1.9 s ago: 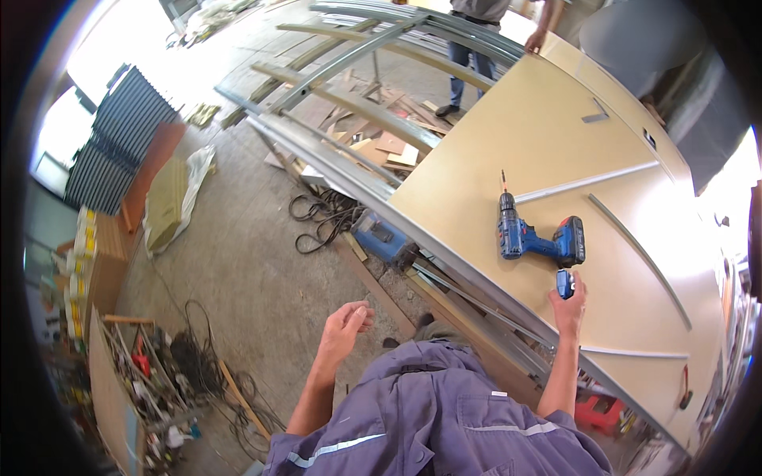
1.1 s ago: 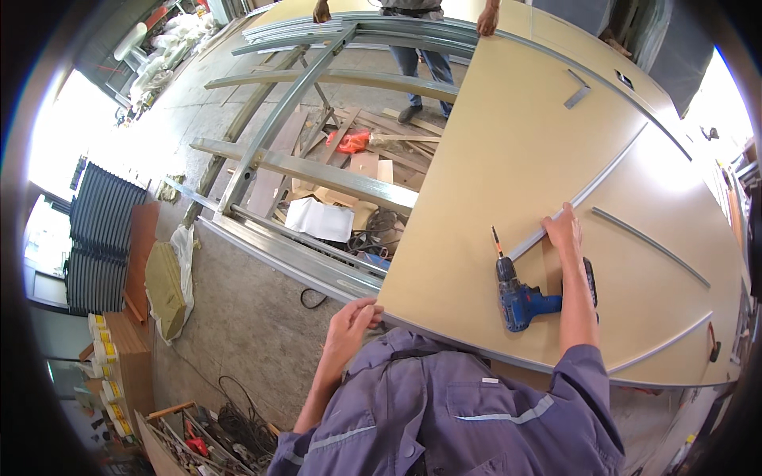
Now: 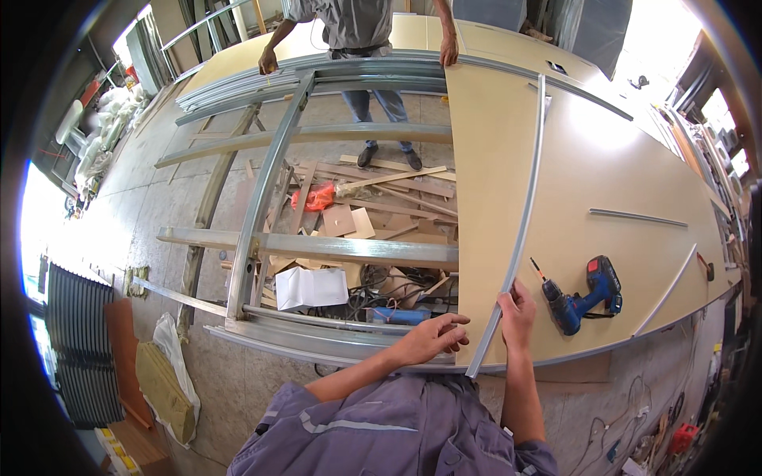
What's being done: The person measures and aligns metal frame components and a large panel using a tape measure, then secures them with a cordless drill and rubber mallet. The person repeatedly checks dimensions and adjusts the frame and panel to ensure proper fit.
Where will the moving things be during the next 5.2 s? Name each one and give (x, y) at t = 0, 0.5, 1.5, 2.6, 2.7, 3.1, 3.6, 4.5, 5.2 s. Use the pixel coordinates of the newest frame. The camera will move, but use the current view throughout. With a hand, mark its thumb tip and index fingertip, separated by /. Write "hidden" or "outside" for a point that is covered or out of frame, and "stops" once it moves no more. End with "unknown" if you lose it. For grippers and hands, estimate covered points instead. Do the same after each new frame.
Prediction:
long silver metal edge strip: (527, 212) (508, 216) (360, 194) (423, 208) (426, 210) (449, 224) (456, 245) stops
left hand: (460, 330)/(466, 323) (462, 328)/(464, 317) (335, 340)/(340, 338) (410, 307)/(412, 312) (417, 306)/(417, 313) (448, 312)/(440, 313) (458, 313)/(454, 316) stops
right hand: (503, 293)/(501, 282) (488, 289)/(490, 277) (485, 291)/(480, 289) (482, 294)/(478, 287) (481, 294)/(478, 288) (482, 295)/(478, 289) (512, 342)/(510, 335) stops

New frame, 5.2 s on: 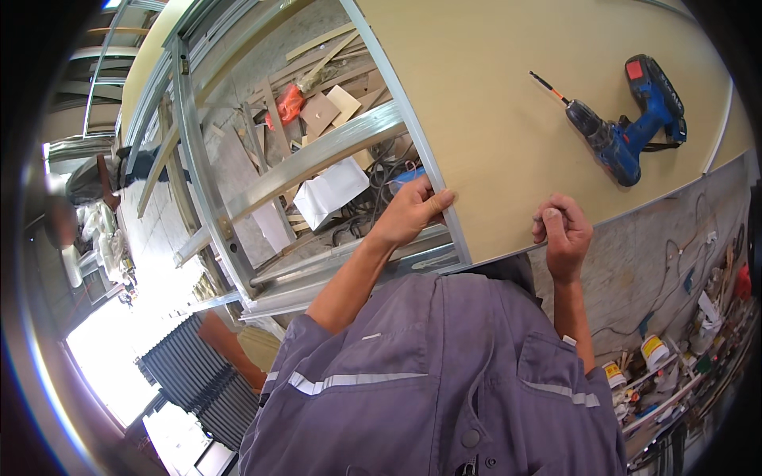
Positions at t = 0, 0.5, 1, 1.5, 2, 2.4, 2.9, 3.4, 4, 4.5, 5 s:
long silver metal edge strip: (402, 101) (403, 104) (402, 100) (406, 95) (403, 99) (401, 99) (382, 78) (400, 81) (343, 57) (287, 0) (287, 0)
left hand: (453, 193)/(460, 185) (458, 193)/(462, 193) (454, 193)/(456, 197) (457, 192)/(461, 195) (455, 189)/(455, 193) (458, 194)/(455, 197) (450, 193)/(454, 200) (463, 208)/(453, 208) (442, 201)/(431, 197) (541, 167)/(518, 154) (716, 177)/(716, 166)
right hand: (551, 208)/(545, 199) (552, 210)/(545, 205) (552, 210)/(545, 208) (552, 205)/(545, 202) (551, 203)/(543, 194) (550, 205)/(544, 197) (537, 210)/(532, 210) (545, 200)/(537, 197) (588, 247)/(580, 244) (640, 285)/(636, 281) (649, 272)/(644, 269)

